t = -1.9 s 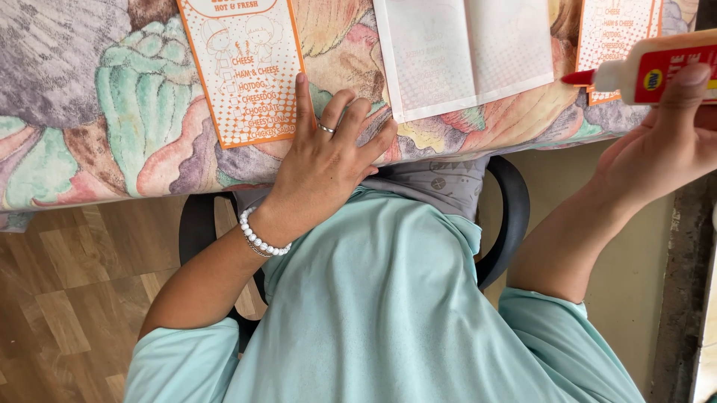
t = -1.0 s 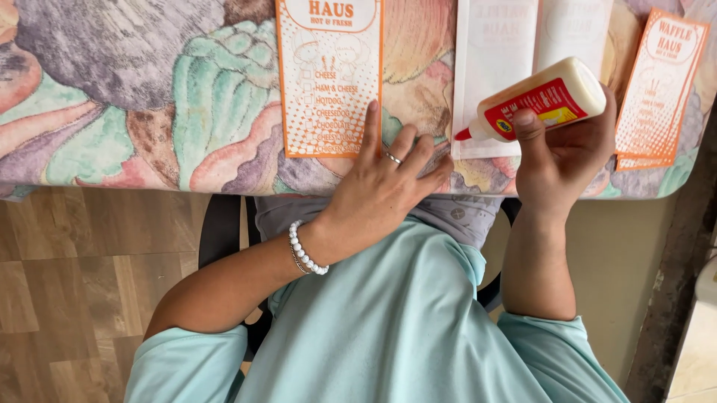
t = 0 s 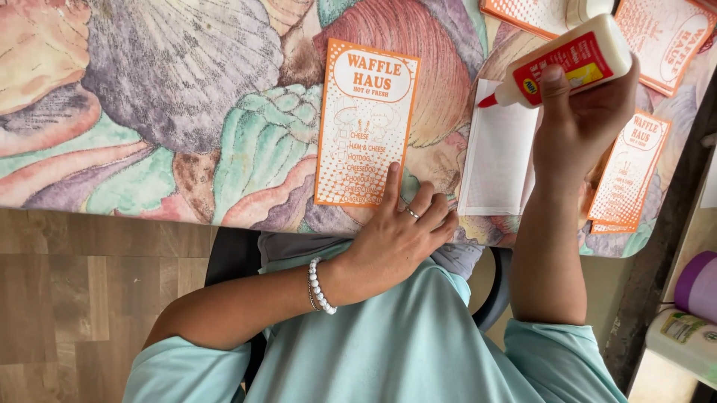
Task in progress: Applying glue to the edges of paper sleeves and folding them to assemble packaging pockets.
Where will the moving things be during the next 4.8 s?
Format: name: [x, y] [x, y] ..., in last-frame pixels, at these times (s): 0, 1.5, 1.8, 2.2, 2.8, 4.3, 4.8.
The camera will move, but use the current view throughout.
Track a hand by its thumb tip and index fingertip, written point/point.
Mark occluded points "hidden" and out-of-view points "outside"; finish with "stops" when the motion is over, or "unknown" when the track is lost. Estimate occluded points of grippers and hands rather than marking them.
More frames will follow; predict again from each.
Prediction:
white glue bottle with red nozzle: [562, 66] [662, 230] [656, 225] [654, 226] outside stops
orange and white Waffle Haus paper sleeve: [510, 149] [519, 165] [532, 155] [603, 230] [550, 272] [563, 240] [549, 251]
left hand: [428, 230]/[448, 210] [526, 126]/[544, 109] [529, 131]/[531, 138] [572, 212]/[585, 230] [501, 280]/[599, 287] [581, 235]/[580, 225] [568, 248]/[569, 238]
right hand: [551, 63]/[587, 57] [659, 224]/[671, 232] [656, 220]/[660, 221] [657, 221]/[668, 221] [609, 292]/[667, 218] [607, 247]/outside [615, 255]/outside

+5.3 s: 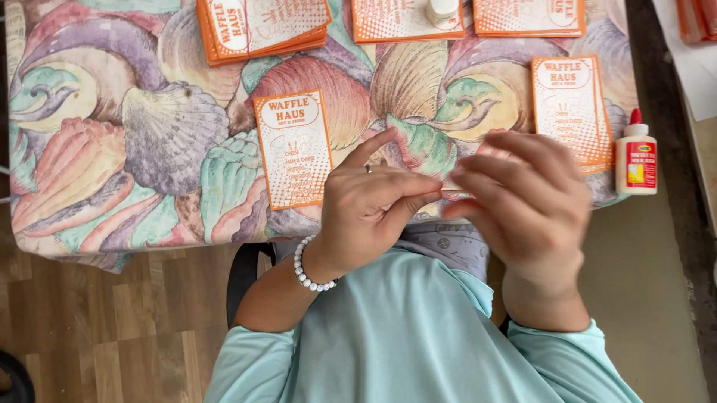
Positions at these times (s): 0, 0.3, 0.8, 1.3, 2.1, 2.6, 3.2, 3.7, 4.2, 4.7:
orange and white Waffle Haus paper sleeve: [450, 190] [453, 203] [460, 189] [479, 168] [488, 169] [484, 170] [486, 173] [443, 177] [437, 157] [404, 173]
left hand: [437, 189]/[439, 185] [432, 198]/[431, 197] [398, 173]/[396, 160] [414, 175]/[397, 117] [417, 146]/[419, 142] [415, 149]/[414, 146] [419, 156]/[418, 152] [430, 160]/[431, 157] [373, 142]/[375, 141] [336, 151]/[334, 153]
right hand: [445, 209]/[462, 177] [476, 188]/[478, 186] [577, 228]/[546, 135] [529, 164]/[573, 131] [556, 157]/[593, 134] [565, 144]/[596, 132] [569, 142]/[600, 128] [453, 150]/[457, 158] [615, 136]/[590, 142] [526, 126]/[499, 136]

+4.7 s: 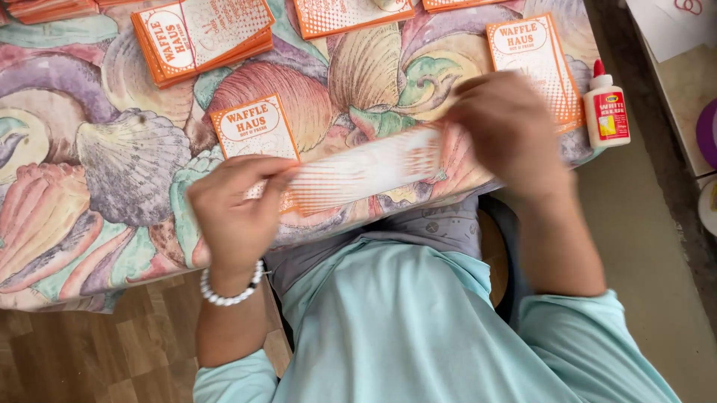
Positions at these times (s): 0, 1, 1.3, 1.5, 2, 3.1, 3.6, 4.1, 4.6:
orange and white Waffle Haus paper sleeve: [364, 170] [353, 173] [411, 174] [473, 178] [500, 195] [530, 103] [497, 130] [466, 128] [459, 128]
left hand: [291, 159]/[289, 162] [286, 174]/[288, 175] [345, 173]/[345, 168] [393, 175]/[394, 171] [439, 175]/[441, 175] [535, 96]/[535, 79] [482, 101]/[479, 99] [445, 108]/[445, 107] [418, 113]/[411, 109]
right hand: [479, 101]/[455, 115] [447, 113]/[449, 121] [460, 172]/[483, 91] [523, 156]/[519, 43] [536, 159]/[507, 99] [541, 98]/[558, 90] [520, 107]/[524, 114] [494, 108]/[497, 114] [525, 115]/[542, 91]

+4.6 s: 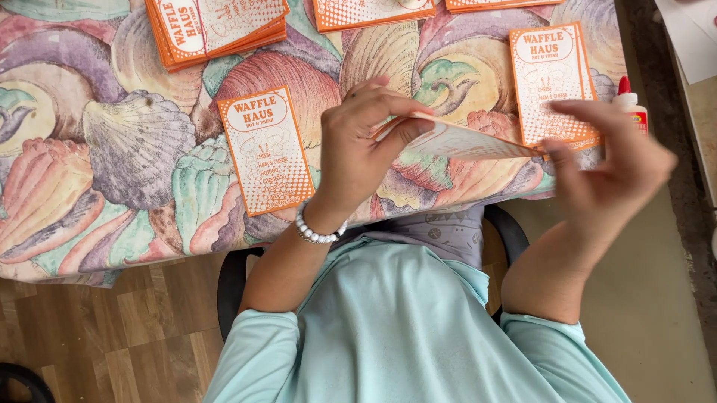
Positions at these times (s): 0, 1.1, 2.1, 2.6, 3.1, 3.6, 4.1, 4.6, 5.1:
white glue bottle with red nozzle: [632, 118] [631, 152] [547, 187] [550, 192] [548, 199] [549, 195] [548, 195] [555, 196] [562, 197]
orange and white Waffle Haus paper sleeve: [473, 140] [436, 160] [444, 169] [437, 170] [433, 179] [429, 196] [431, 198] [436, 198] [438, 195]
left hand: [431, 121]/[425, 116] [397, 151]/[398, 145] [416, 176]/[422, 163] [411, 177]/[424, 166] [418, 181]/[428, 173] [417, 183]/[430, 174] [419, 179]/[430, 176] [420, 182]/[436, 178] [427, 187]/[437, 180]
right hand: [543, 132]/[564, 108] [623, 186]/[591, 129] [529, 203]/[578, 177] [538, 210]/[585, 179] [535, 219]/[605, 170] [536, 209]/[592, 168] [538, 204]/[587, 172] [543, 206]/[611, 155] [553, 209]/[624, 146]

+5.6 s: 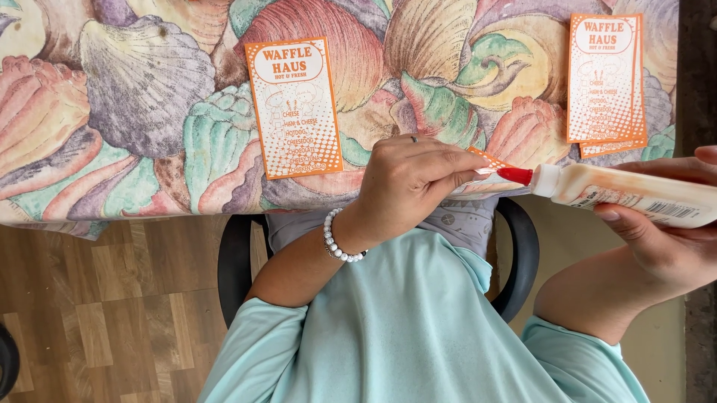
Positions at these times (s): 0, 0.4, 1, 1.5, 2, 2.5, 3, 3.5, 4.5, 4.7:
white glue bottle with red nozzle: [625, 195] [682, 161] [643, 142] [656, 141] stops
orange and white Waffle Haus paper sleeve: [484, 178] [494, 181] [484, 176] [482, 171] [483, 160] [485, 162] [475, 169] [470, 118] [497, 151] [493, 211]
left hand: [473, 169]/[485, 160] [468, 160]/[464, 150] [458, 149]/[455, 145] [463, 155]/[464, 136] [459, 164]/[454, 98] [465, 166]/[453, 94] [444, 149]/[438, 106] [419, 112]/[412, 100] [455, 104]/[449, 61] [489, 106]/[483, 3]
right hand: [598, 207]/[696, 147] [685, 168]/[694, 154] [654, 138]/[670, 141] [485, 174]/[513, 141] [466, 150]/[470, 153] [464, 151]/[465, 151] [634, 130]/[590, 154] [554, 168]/[545, 165] [575, 202]/[567, 139] [551, 141]/[579, 69]

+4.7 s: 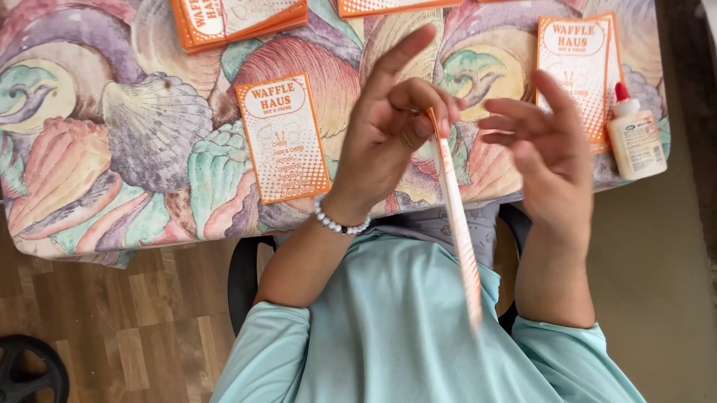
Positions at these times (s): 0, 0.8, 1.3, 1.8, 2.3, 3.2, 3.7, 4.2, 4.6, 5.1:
orange and white Waffle Haus paper sleeve: [457, 218] [440, 154] [466, 140] [458, 141] stops
left hand: [431, 123]/[426, 31] [373, 134]/[370, 113] [462, 187]/[460, 184] [470, 187]/[489, 147] [390, 184]/[427, 88] [491, 226]/[517, 155] [447, 191]/[469, 109] [416, 211]/[446, 104] [482, 234]/[512, 169] [448, 205]/[496, 95]
right hand: [518, 147]/[537, 77] [497, 139]/[536, 111] [515, 132]/[528, 140] [511, 173]/[521, 142] [413, 230]/[406, 176] [516, 173]/[568, 92] [448, 209]/[474, 145] [421, 248]/[436, 171] [541, 175]/[583, 81] [427, 249]/[452, 169]

